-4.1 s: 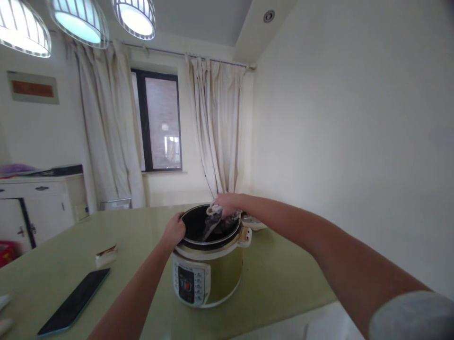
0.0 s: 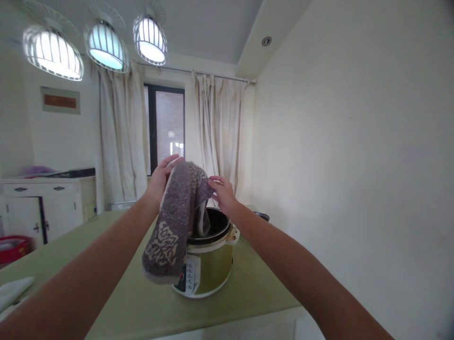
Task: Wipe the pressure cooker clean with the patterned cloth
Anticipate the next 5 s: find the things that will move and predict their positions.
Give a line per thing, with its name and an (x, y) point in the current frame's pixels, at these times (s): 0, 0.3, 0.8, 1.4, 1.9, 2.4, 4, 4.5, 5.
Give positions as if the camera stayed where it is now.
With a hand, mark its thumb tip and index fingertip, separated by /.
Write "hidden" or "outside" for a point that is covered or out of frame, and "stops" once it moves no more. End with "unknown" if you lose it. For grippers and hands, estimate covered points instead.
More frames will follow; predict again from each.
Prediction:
purple patterned cloth: (177, 217) (192, 221) (212, 217) (207, 210) (199, 210) (198, 209) (190, 190) (195, 196) (199, 191)
left hand: (181, 166)/(177, 157) (177, 176)/(170, 173) (191, 183)/(186, 183) (172, 177)/(165, 178) (165, 151)/(165, 159) (176, 160)/(173, 151) (161, 151)/(162, 153) unknown
right hand: (207, 180)/(210, 179) (224, 160)/(227, 157) (225, 142)/(227, 139) (231, 141)/(236, 138) (226, 163)/(230, 158) (233, 167)/(233, 159) (224, 150)/(226, 148) (213, 150)/(215, 151) (193, 156)/(195, 149)

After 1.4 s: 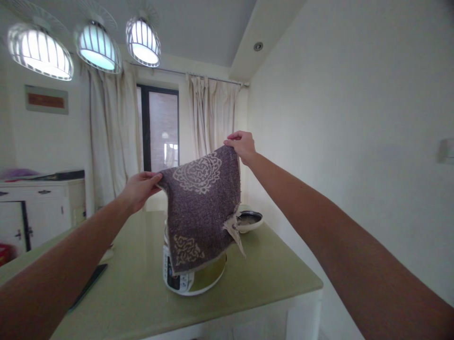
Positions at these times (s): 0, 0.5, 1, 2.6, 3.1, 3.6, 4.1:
purple patterned cloth: (201, 208) (193, 208) (191, 207) (184, 189) (189, 194) (192, 190) (196, 189)
left hand: (166, 176)/(158, 177) (158, 151)/(158, 159) (169, 159)/(166, 151) (155, 151)/(155, 153) unknown
right hand: (224, 141)/(228, 139) (218, 162)/(223, 157) (225, 166)/(226, 158) (217, 150)/(219, 148) (207, 150)/(208, 151) (186, 155)/(189, 148) (201, 150)/(200, 144)

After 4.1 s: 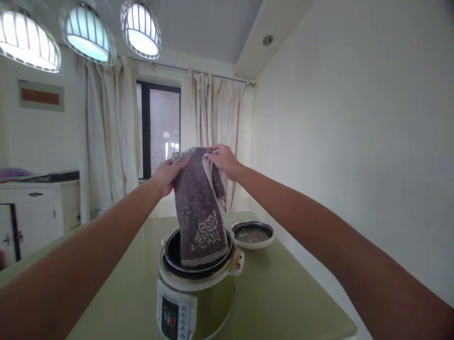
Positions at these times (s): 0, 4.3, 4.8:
purple patterned cloth: (199, 206) (193, 248) (222, 248)
left hand: (195, 159)/(191, 162) (171, 245)/(180, 233) (170, 242)/(176, 230)
right hand: (207, 158)/(205, 150) (195, 255)/(192, 262) (211, 237)/(217, 232)

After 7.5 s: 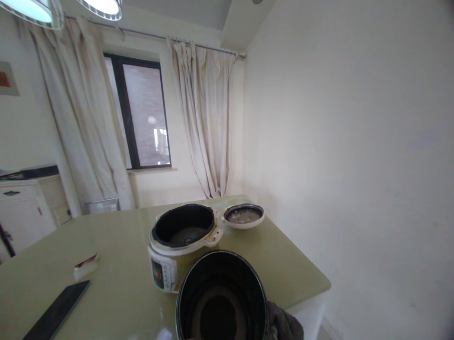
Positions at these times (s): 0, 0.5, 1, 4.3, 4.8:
purple patterned cloth: hidden (241, 275) hidden (207, 257) (225, 266)
black-lined inner cooking pot: hidden (206, 254) (210, 250) (207, 280) (209, 275)

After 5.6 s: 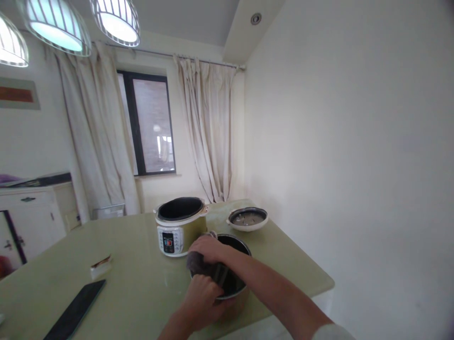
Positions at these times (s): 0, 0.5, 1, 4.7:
purple patterned cloth: (206, 267) (239, 268) (212, 266) hidden
black-lined inner cooking pot: (223, 274) (223, 276) (223, 275) (218, 262)
left hand: (228, 300)/(216, 301) (229, 301)/(220, 300) (230, 300)/(219, 304) (220, 278)/(214, 274)
right hand: (202, 259)/(192, 254) (247, 261)/(247, 256) (200, 258)/(195, 256) unknown

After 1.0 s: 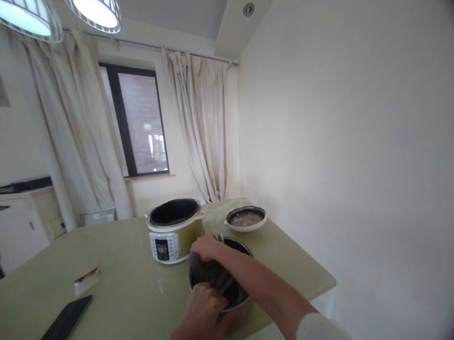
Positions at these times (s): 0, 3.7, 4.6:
purple patterned cloth: (210, 272) hidden (227, 239)
black-lined inner cooking pot: (222, 282) (217, 270) (218, 280)
left hand: (230, 309)/(219, 314) (219, 286)/(212, 281) (209, 224)/(211, 224)

